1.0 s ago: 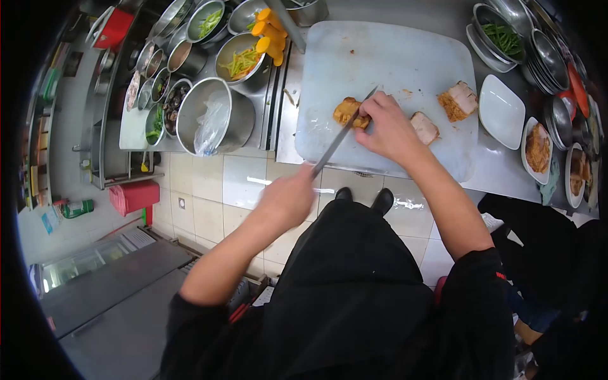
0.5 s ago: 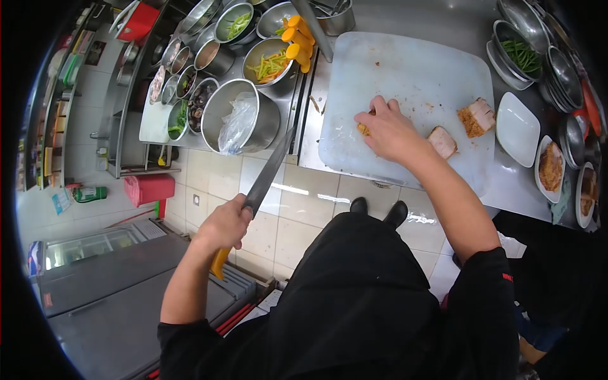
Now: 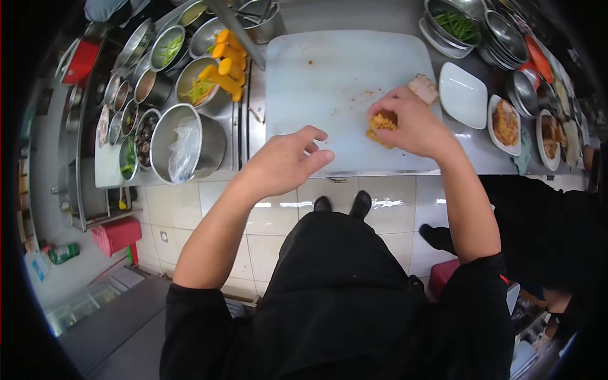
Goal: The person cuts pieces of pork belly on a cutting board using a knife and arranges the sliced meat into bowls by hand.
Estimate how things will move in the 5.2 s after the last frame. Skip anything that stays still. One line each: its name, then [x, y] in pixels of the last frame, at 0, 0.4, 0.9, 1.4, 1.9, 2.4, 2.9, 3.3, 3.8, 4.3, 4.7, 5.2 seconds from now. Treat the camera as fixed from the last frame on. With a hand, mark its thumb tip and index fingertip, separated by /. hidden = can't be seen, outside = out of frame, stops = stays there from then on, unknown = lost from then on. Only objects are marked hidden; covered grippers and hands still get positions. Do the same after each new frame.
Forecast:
golden crispy-skinned pork belly piece: [383, 126] [386, 128] [427, 86] [454, 82] [460, 92] [464, 93] [468, 96] [466, 98] stops
left hand: [327, 156]/[320, 138] [381, 132]/[377, 112] [421, 77]/[417, 69] [460, 78]/[449, 64] [467, 79]/[449, 90] [464, 88]/[454, 91] [462, 95]/[453, 89] [465, 93]/[459, 90] [458, 102]/[451, 100] [455, 82]/[452, 75] [461, 82]/[464, 75] [458, 78]/[458, 70]
right hand: [385, 135]/[375, 113] [386, 151]/[404, 115] [424, 102]/[451, 73] [440, 106]/[480, 79] [468, 106]/[468, 96] [472, 106]/[472, 87] [479, 122]/[482, 90] [480, 108]/[478, 99] [477, 116]/[477, 107] [482, 108]/[481, 100] [478, 98]/[477, 84] [476, 92]/[476, 88]

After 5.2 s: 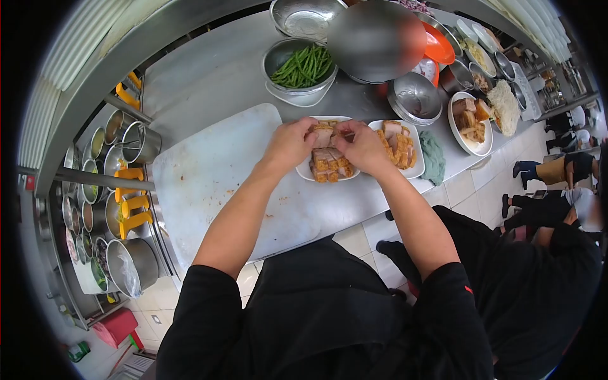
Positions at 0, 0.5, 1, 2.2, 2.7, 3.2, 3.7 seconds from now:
left hand: [312, 134]/[313, 123] [317, 148]/[318, 141] [313, 131]/[311, 118] [321, 152]/[323, 126] [318, 153]/[314, 133] [295, 131]/[295, 118] [308, 124]/[306, 120]
right hand: [337, 140]/[340, 130] [335, 143]/[332, 134] [339, 134]/[338, 130] [325, 178]/[339, 130] [330, 178]/[342, 135] [387, 165]/[403, 146] [414, 169]/[409, 167]

